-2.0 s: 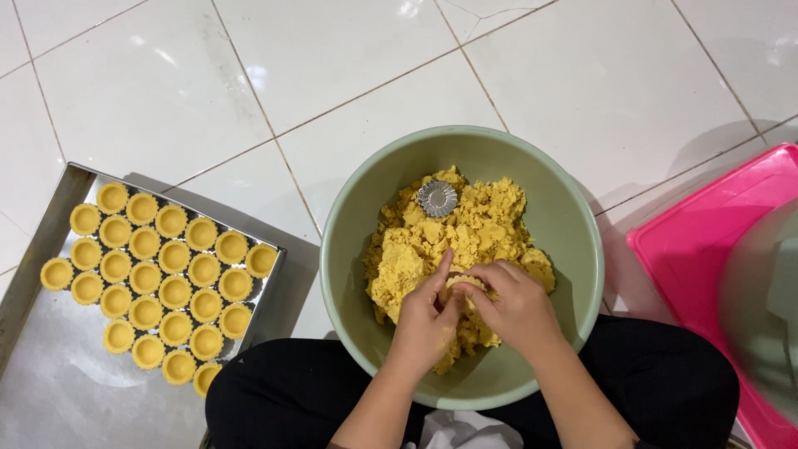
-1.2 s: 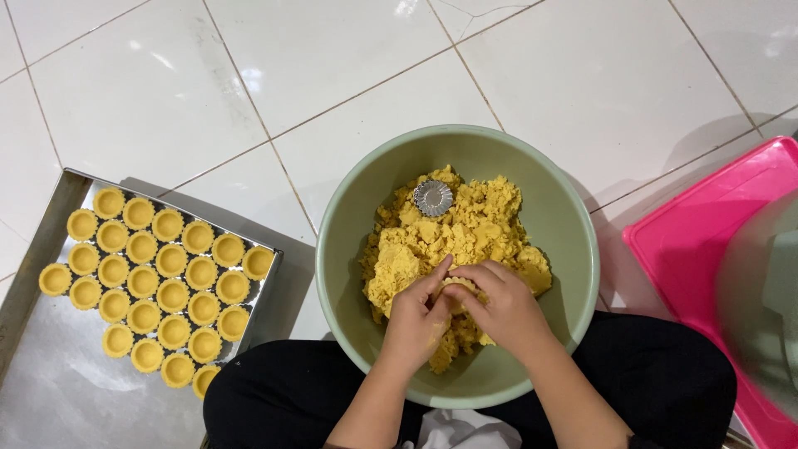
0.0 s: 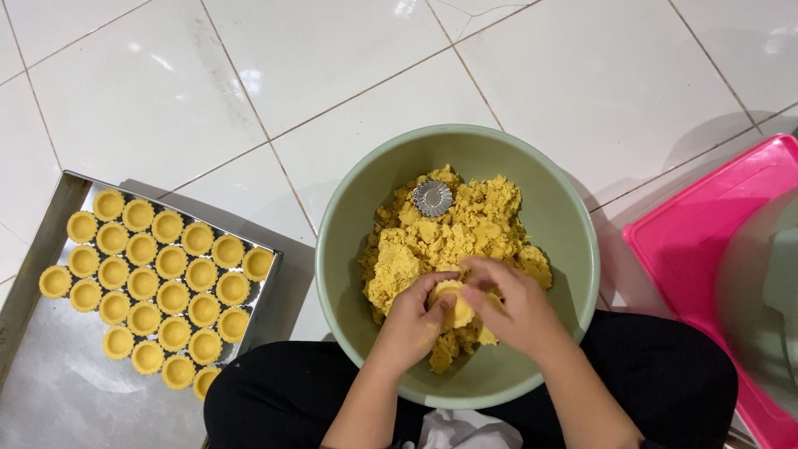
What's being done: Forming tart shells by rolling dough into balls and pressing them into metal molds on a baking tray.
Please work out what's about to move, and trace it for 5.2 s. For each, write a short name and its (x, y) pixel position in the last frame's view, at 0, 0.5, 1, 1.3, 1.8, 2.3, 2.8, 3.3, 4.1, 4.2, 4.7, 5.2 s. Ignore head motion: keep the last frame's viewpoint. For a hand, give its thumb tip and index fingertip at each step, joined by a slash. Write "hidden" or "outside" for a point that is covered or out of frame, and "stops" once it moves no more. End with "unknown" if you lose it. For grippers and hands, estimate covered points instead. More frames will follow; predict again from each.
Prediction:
fluted metal tart mold lined with dough: (451, 303) (459, 309) (469, 316) (476, 320) (466, 321) (462, 330) (481, 311) (470, 316) (459, 321) (460, 322) (453, 313) (451, 313)
left hand: (448, 304)/(457, 280) (456, 291)/(478, 252) (453, 303)/(479, 299) (435, 285)/(474, 262) (428, 278)/(475, 250) (431, 287)/(476, 253) (442, 294)/(487, 274) (431, 286)/(480, 267) (410, 278)/(465, 298) (412, 278)/(463, 297) (403, 274)/(463, 291) (399, 272)/(465, 293)
right hand: (457, 310)/(458, 265) (466, 331)/(468, 287) (460, 330)/(446, 261) (481, 311)/(481, 245) (483, 351)/(459, 254) (455, 332)/(453, 248) (487, 312)/(464, 251) (506, 317)/(447, 284) (449, 315)/(450, 299) (448, 317)/(450, 300) (457, 304)/(474, 255) (454, 318)/(504, 234)

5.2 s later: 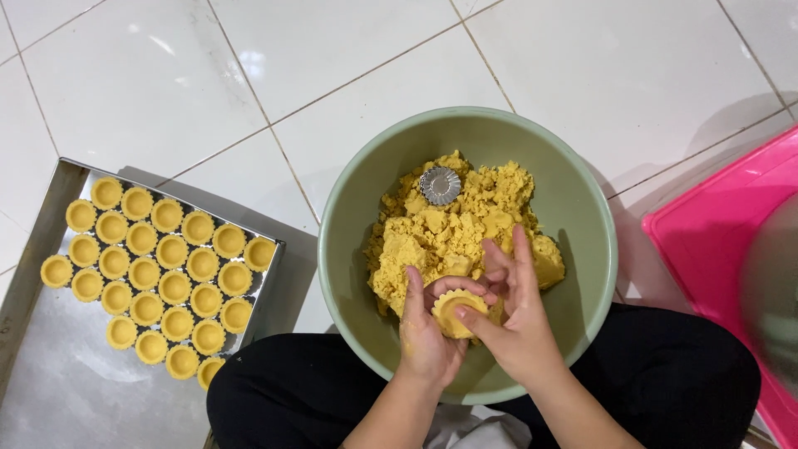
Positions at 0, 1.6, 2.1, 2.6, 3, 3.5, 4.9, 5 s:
fluted metal tart mold lined with dough: (459, 313) (455, 314) (265, 233) (265, 211) (45, 405) stops
left hand: (403, 269)/(474, 292) (412, 279)/(451, 290) (254, 237)/(244, 221) (227, 221)/(222, 207) (148, 351)/(114, 331) (404, 288)/(402, 266) (436, 327)/(437, 286) (469, 355)/(458, 280)
right hand: (462, 317)/(516, 229) (606, 287)/(598, 275) unknown

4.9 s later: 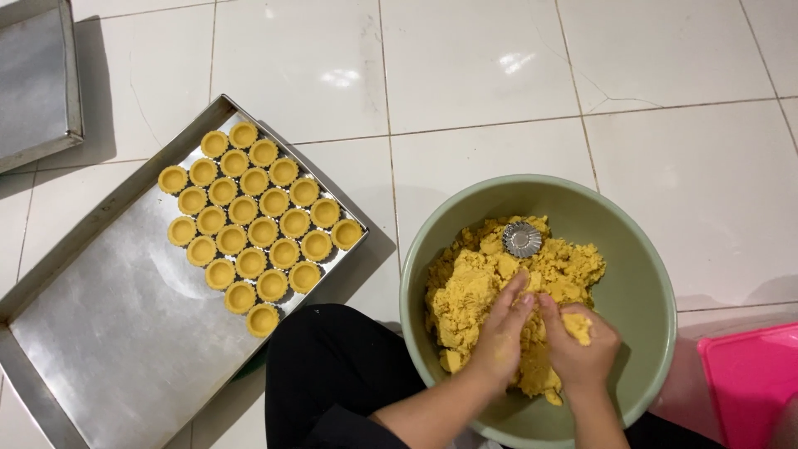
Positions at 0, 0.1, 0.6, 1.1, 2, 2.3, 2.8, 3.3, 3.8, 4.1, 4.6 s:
fluted metal tart mold: (522, 239) (522, 239) (522, 239) (522, 239) (522, 239) (522, 239) (522, 239) (519, 274) (524, 313) (529, 302) (526, 322)
yellow dough ball: (575, 327) (567, 323) (528, 304) (518, 330) (536, 344) (539, 327) (543, 301) (546, 279) (590, 323) (538, 320) (524, 318)
left hand: (526, 296)/(522, 273) (556, 323)/(544, 273) (552, 313)/(550, 296) (515, 282)/(556, 305) (520, 295)/(551, 305) (533, 301)/(566, 300) (458, 273)/(483, 263) (507, 293)/(497, 270) (512, 322)/(527, 285) (512, 304)/(534, 291) (519, 326)/(535, 300)
right hand: (545, 306)/(548, 317) (535, 321)/(541, 314) (553, 321)/(557, 299) (538, 319)/(546, 271) (533, 314)/(551, 272) (542, 348)/(546, 290) (570, 264)/(552, 292) (532, 270)/(531, 257) (583, 339)/(607, 309) (539, 342)/(554, 310) (528, 335)/(543, 294)

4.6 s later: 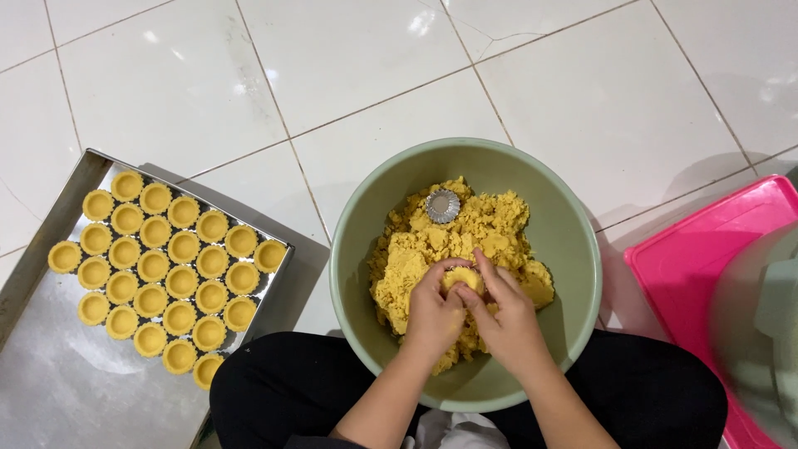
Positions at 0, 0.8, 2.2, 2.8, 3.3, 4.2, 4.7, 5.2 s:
fluted metal tart mold: (460, 284) (465, 280) (470, 284) (475, 287) (473, 290) (475, 291) (451, 293) (453, 297)
yellow dough ball: (461, 281) (464, 276) (468, 280) (473, 282) (470, 286) (472, 288) (450, 292) (451, 297)
left hand: (459, 290)/(468, 259) (456, 286)/(459, 269) (465, 288)/(462, 276) (468, 291)/(465, 272) (463, 291)/(467, 268) (466, 294)/(471, 271) (458, 291)/(457, 272) (466, 295)/(466, 278)
right hand: (467, 296)/(471, 253) (469, 281)/(467, 255) (481, 280)/(476, 266) (481, 281)/(478, 268) (476, 281)/(476, 267) (472, 292)/(478, 275) (455, 365)/(457, 279) (447, 369)/(448, 304)

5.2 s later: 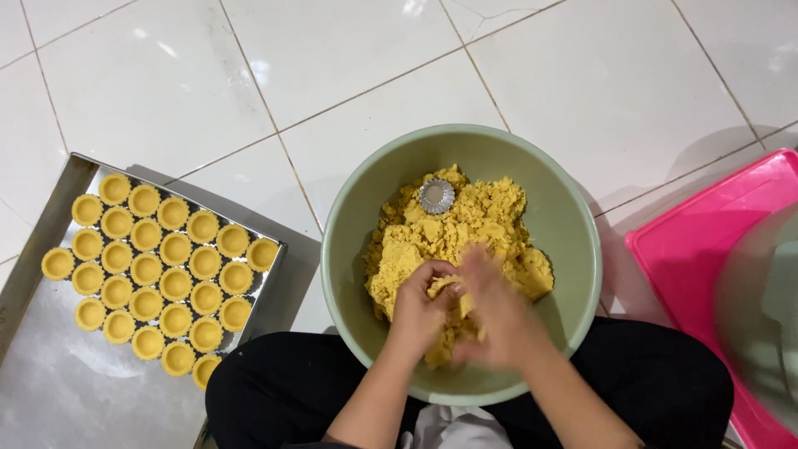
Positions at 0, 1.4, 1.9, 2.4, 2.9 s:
right hand: (441, 367)/(442, 299) (433, 358)/(438, 295) (434, 365)/(433, 297) (434, 394)/(424, 305) (438, 377)/(448, 322)

